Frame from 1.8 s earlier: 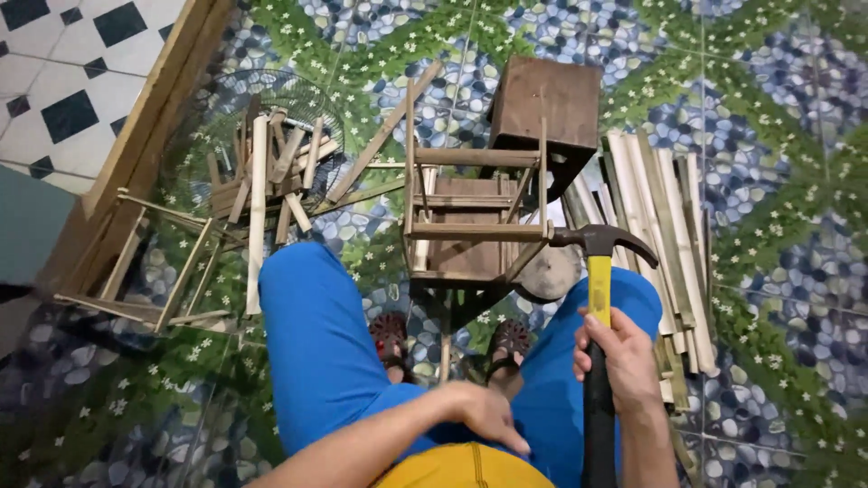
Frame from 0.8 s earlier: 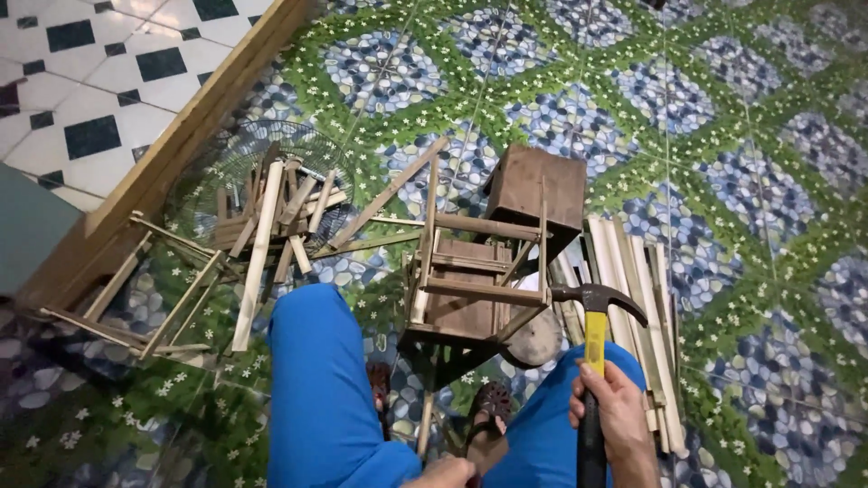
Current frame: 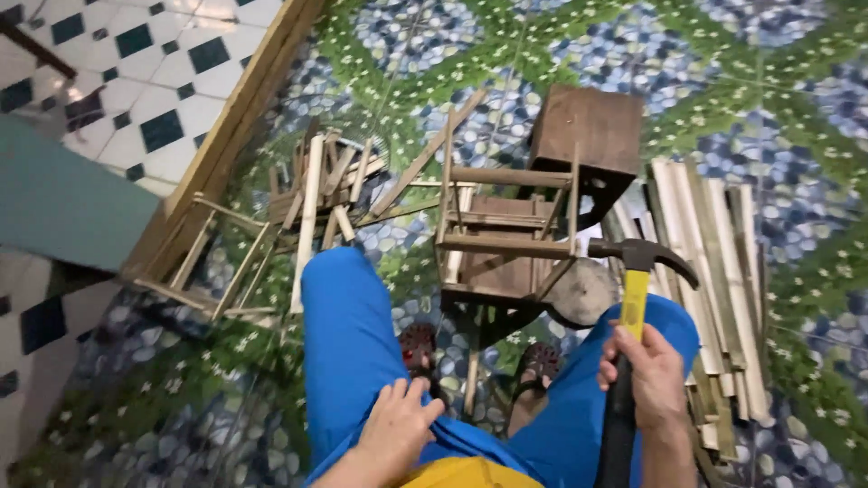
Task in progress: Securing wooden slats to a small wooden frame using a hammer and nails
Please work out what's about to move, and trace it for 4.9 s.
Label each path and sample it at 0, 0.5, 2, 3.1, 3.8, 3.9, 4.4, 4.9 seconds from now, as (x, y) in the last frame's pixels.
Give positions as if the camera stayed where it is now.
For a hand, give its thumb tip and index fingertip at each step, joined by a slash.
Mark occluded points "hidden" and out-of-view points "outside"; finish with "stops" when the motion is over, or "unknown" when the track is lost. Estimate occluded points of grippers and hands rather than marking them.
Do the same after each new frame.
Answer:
claw hammer with yellow and black handle: (631, 319) (639, 325) (617, 326) (617, 316) (608, 295) (583, 277) (501, 227) (498, 221)
left hand: (431, 430)/(433, 410) (444, 459)/(454, 445) (456, 267)/(441, 223) (453, 258)/(444, 209) (461, 254)/(438, 211) (460, 240)/(435, 205) (452, 225)/(452, 197) (448, 227)/(446, 195)
right hand: (622, 330)/(614, 323) (628, 335)/(620, 326) (610, 334)/(602, 330) (602, 344)/(613, 329) (590, 324)/(599, 315) (568, 305)/(574, 296) (496, 248)/(502, 247) (493, 246)/(499, 242)

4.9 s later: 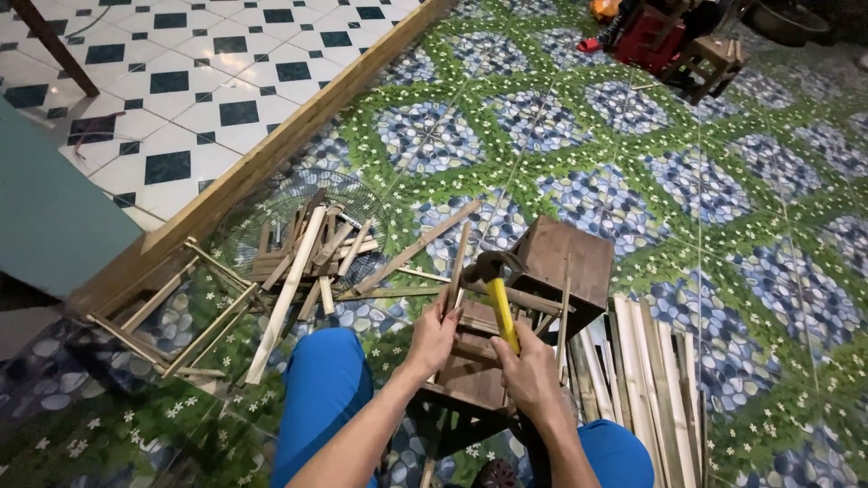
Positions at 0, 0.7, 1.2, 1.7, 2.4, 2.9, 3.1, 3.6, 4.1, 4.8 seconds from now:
claw hammer with yellow and black handle: (505, 320) (494, 317) (496, 317) (623, 411) (557, 430) (554, 395) (557, 396) (556, 394) (552, 409) (568, 408)
small wooden slat frame: (502, 317) (502, 322) (502, 321) (498, 328) (478, 314) (484, 314) (489, 318) (485, 317) (491, 333) (511, 329)
left hand: (453, 315)/(455, 285) (453, 315)/(457, 286) (453, 316)/(457, 283) (410, 341)/(407, 322) (420, 364)/(417, 358) (419, 366)/(417, 362) (421, 367)/(419, 363) stops
right hand: (497, 342)/(501, 340) (485, 338)/(491, 338) (488, 341)/(491, 328) (603, 420)/(596, 420) (550, 421)/(549, 420) (530, 400)/(545, 382) (532, 397)/(547, 383) (532, 398)/(549, 379) (523, 418)/(540, 397) (539, 412)/(552, 390)

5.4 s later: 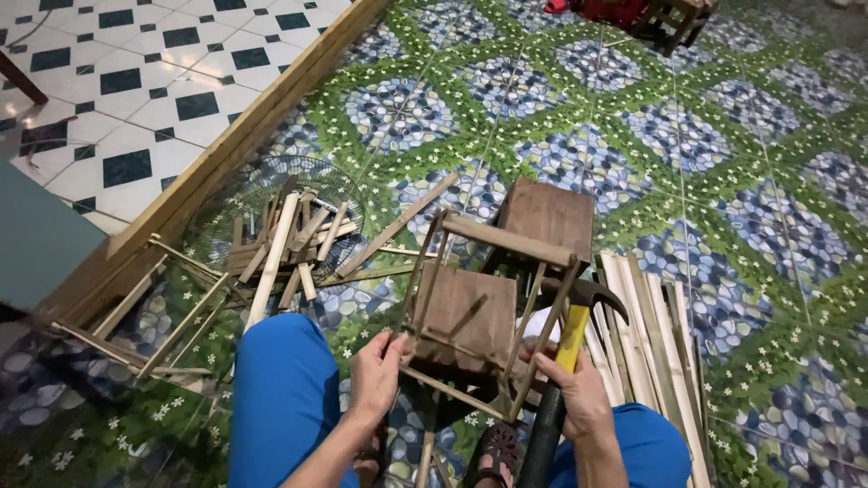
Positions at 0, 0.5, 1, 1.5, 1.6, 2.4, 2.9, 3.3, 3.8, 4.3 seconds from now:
claw hammer with yellow and black handle: (566, 355) (577, 347) (588, 282) (601, 296) (596, 300) (595, 336) (591, 343) (596, 366) (588, 365) (589, 362)
small wooden slat frame: (488, 309) (478, 331) (475, 310) (487, 276) (490, 276) (493, 298) stops
left hand: (402, 341)/(407, 337) (409, 302)/(402, 288) (458, 204)/(448, 203) (466, 186)/(460, 175) (461, 185)/(458, 184) (436, 281)/(442, 282) (450, 298)/(438, 286) (537, 335)/(536, 312) (537, 328)/(540, 310) (542, 325)/(540, 312)
right hand: (539, 359)/(541, 342) (561, 335)/(544, 336) (559, 264)/(553, 272) (587, 289)/(587, 286) (585, 297)/(582, 291) (583, 329)/(581, 322) (582, 331)/(574, 328) (577, 357)/(579, 354) (561, 357)/(576, 354) (562, 354)/(577, 352)

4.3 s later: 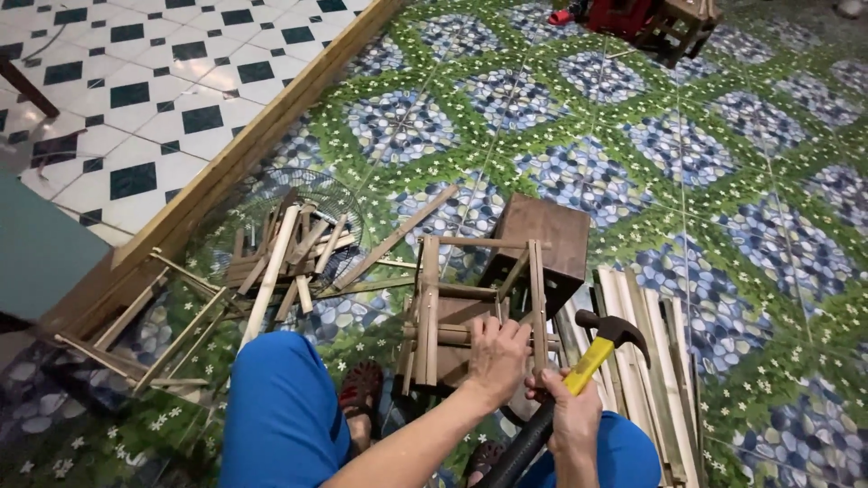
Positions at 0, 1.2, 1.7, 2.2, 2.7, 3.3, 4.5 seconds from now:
claw hammer with yellow and black handle: (575, 381) (574, 382) (574, 382) (575, 379) (575, 378) (586, 364) (593, 359)
left hand: (527, 343)/(525, 330) (424, 328)/(426, 317) (425, 326)/(429, 325) (434, 326)/(433, 332) (434, 325)/(435, 331) (435, 325)/(437, 331) (442, 331)/(436, 333)
right hand: (548, 372)/(564, 370) (553, 370)/(563, 371) (554, 370)/(564, 370) (551, 368)/(562, 369) (554, 365)/(561, 367) (567, 352)/(575, 351) (563, 353)/(573, 352)

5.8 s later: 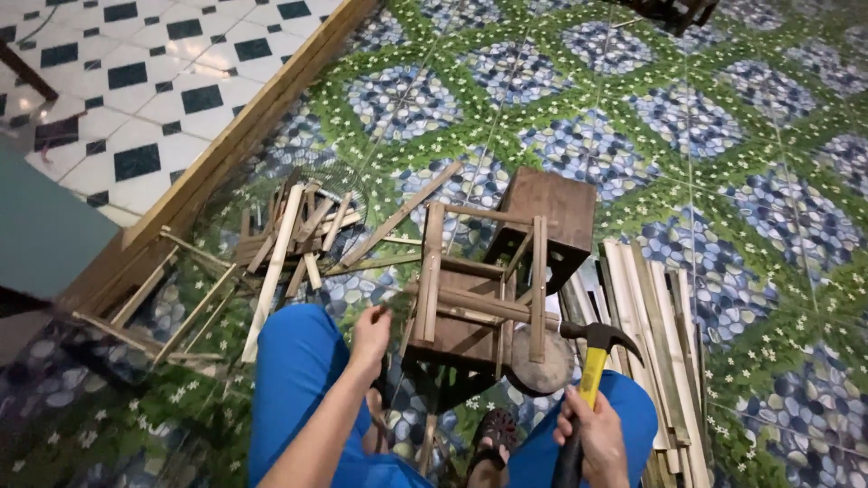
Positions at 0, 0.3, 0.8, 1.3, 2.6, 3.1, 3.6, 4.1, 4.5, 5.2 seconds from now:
claw hammer with yellow and black handle: (587, 389) (554, 389) (533, 398) (541, 393) (595, 392) (607, 368) (590, 341) (585, 338) (584, 335) (591, 330)
small wooden slat frame: (480, 285) (497, 274) (493, 282) stops
left hand: (384, 314)/(389, 309) (416, 336)/(412, 327) (413, 332)/(409, 347) (416, 327)/(393, 321) (527, 308)/(536, 287) (537, 307)/(530, 275) (539, 280)/(541, 277) (535, 275)/(541, 280) (553, 257)/(541, 278) (551, 258)/(544, 278)
right hand: (572, 387)/(570, 391) (542, 383)/(544, 386) (520, 397)/(521, 404) (529, 391)/(530, 400) (589, 393)/(571, 389) (592, 374)/(583, 380) (571, 349)/(571, 359) (565, 350)/(569, 350) (566, 351)/(570, 355) (568, 351)/(571, 359)

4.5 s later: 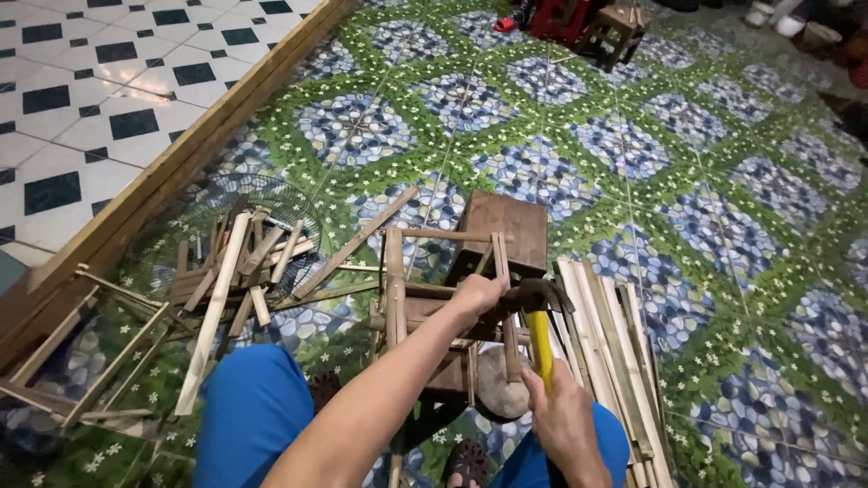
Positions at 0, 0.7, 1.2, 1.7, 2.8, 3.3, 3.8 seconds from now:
claw hammer with yellow and black handle: (542, 355) (548, 350) (548, 361) (469, 360) (451, 333) (434, 330) (418, 331)
left hand: (507, 281)/(497, 302) (505, 281)/(501, 302) (507, 280)/(503, 305) (383, 319)/(373, 300) (397, 329)/(395, 311) stops
right hand: (526, 373)/(531, 377) (528, 373)/(532, 381) (529, 377)/(532, 381) (460, 382)/(463, 370) (446, 355)/(456, 342) (427, 352)/(442, 353) (415, 353)/(426, 362)

